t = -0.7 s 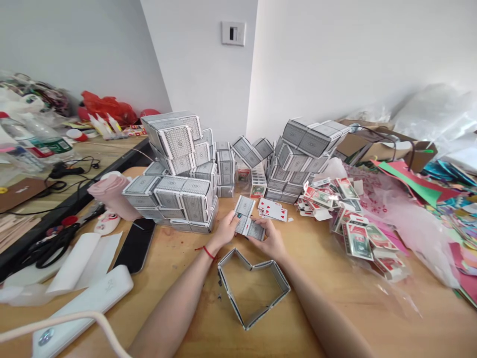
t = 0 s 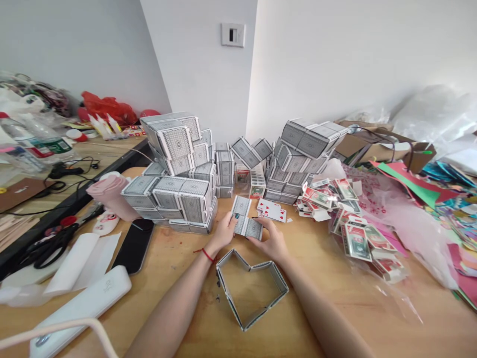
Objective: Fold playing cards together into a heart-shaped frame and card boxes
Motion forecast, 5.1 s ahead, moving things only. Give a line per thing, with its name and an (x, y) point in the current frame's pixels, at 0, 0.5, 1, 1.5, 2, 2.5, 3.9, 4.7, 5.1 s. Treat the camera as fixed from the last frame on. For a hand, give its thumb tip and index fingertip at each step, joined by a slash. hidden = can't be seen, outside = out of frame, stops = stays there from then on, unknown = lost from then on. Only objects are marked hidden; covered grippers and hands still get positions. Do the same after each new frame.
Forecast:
folded grey-backed playing card assembly: (245, 219) (245, 218) (247, 221) (241, 225) (241, 228) (239, 225) (238, 222) (239, 225) (241, 227)
red-suit playing card: (269, 208) (269, 208) (269, 208) (269, 208) (269, 208) (269, 209) (269, 221) (267, 226) (265, 228)
left hand: (237, 217)/(236, 223) (239, 216)/(236, 225) (240, 219)/(237, 224) (236, 216)/(237, 210) (242, 224)/(238, 214) (241, 224)/(236, 213) (239, 219)/(233, 210) (242, 223)/(236, 212) (243, 225)/(238, 214)
right hand: (250, 238)/(255, 221) (249, 236)/(258, 215) (256, 230)/(260, 217) (253, 231)/(256, 213) (250, 236)/(253, 220) (279, 214)/(289, 206) (277, 223)/(276, 227) (272, 224)/(271, 228) (267, 226)/(267, 231)

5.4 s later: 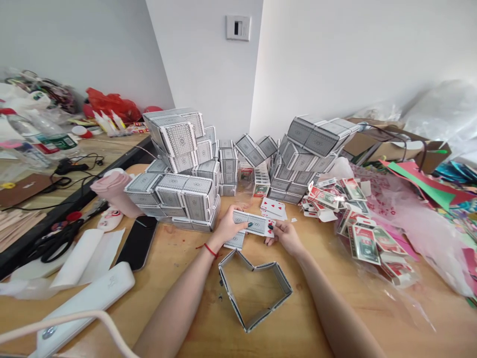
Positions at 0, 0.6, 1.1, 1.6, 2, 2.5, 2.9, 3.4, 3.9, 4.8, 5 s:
left hand: (248, 224)/(243, 213) (246, 224)/(244, 205) (244, 217)/(247, 219) (248, 220)/(249, 211) (250, 224)/(245, 212) (251, 227)/(253, 218) (252, 227)/(253, 221) (250, 224)/(250, 217) stops
right hand: (269, 225)/(269, 231) (275, 218)/(275, 227) (275, 225)/(271, 221) (270, 227)/(269, 225) (267, 227)/(268, 230) (268, 229)/(268, 231) (269, 228)/(269, 228) (277, 227)/(277, 227) (276, 225)/(276, 227) (269, 224)/(270, 229) (267, 223)/(269, 229)

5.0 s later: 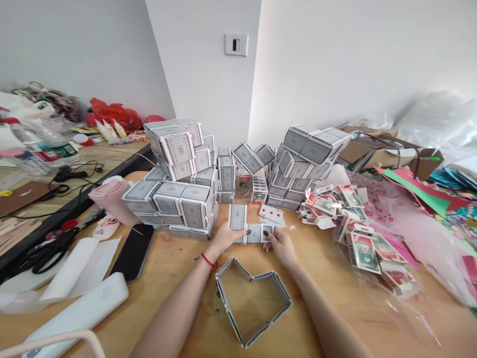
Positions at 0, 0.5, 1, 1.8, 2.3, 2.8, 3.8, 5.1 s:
right hand: (265, 231)/(267, 237) (265, 232)/(266, 239) (266, 233)/(266, 237) (266, 232)/(267, 237) (265, 233)/(265, 237) (265, 234)/(262, 235) (264, 236)/(260, 236) (267, 230)/(263, 225)

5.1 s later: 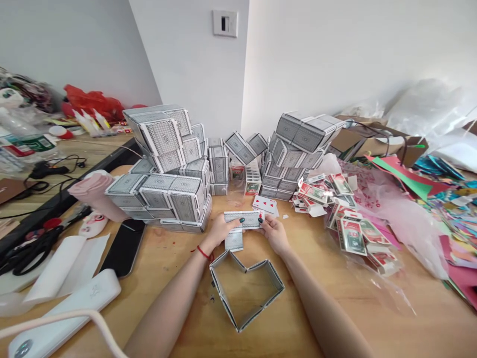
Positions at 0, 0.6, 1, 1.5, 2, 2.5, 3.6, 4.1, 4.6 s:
right hand: (260, 220)/(256, 215) (258, 221)/(254, 222) (254, 220)/(252, 213) (257, 214)/(248, 208) (260, 214)/(253, 214) (256, 214)/(252, 225) (254, 221)/(254, 233) (254, 219)/(256, 223) (258, 214)/(259, 225)

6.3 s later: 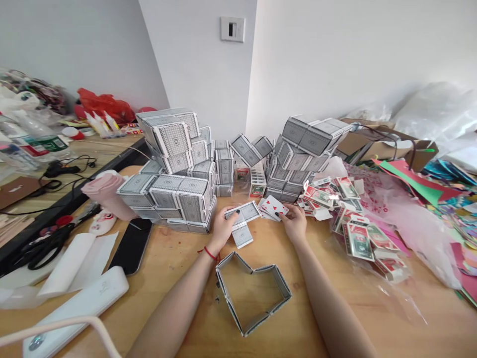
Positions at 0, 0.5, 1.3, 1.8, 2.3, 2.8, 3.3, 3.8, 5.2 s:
folded grey-backed playing card assembly: (242, 219) (239, 214) (238, 210) (238, 210) (243, 212) stops
red hearts playing card: (274, 208) (274, 207) (269, 234) (268, 230) (271, 223) (271, 222) (270, 222) (270, 223) (267, 225)
left hand: (238, 214)/(237, 209) (234, 212)/(229, 202) (234, 210)/(230, 203) (235, 210)/(231, 204) (243, 215)/(240, 212) (245, 217)/(241, 211) (246, 219)/(241, 211) (244, 220)/(241, 212) (251, 224)/(243, 213)
right hand: (280, 213)/(284, 206) (282, 211)/(285, 211) (274, 229)/(275, 232) (274, 226)/(276, 228) (279, 218)/(283, 224) (276, 217)/(281, 224) (275, 217)/(280, 223) (276, 217)/(280, 224) (267, 219)/(270, 225)

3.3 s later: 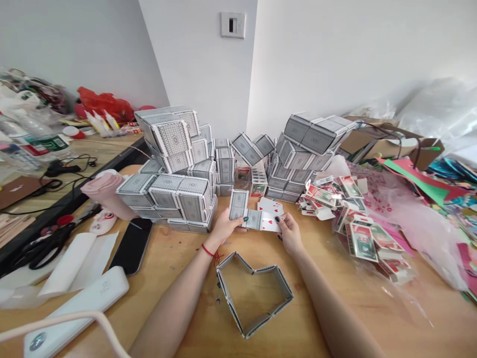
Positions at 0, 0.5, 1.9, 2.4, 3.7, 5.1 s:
right hand: (277, 217)/(282, 223) (278, 217)/(282, 224) (268, 218)/(272, 225) (268, 218)/(270, 225) (267, 223)/(269, 230) (266, 224)/(266, 230)

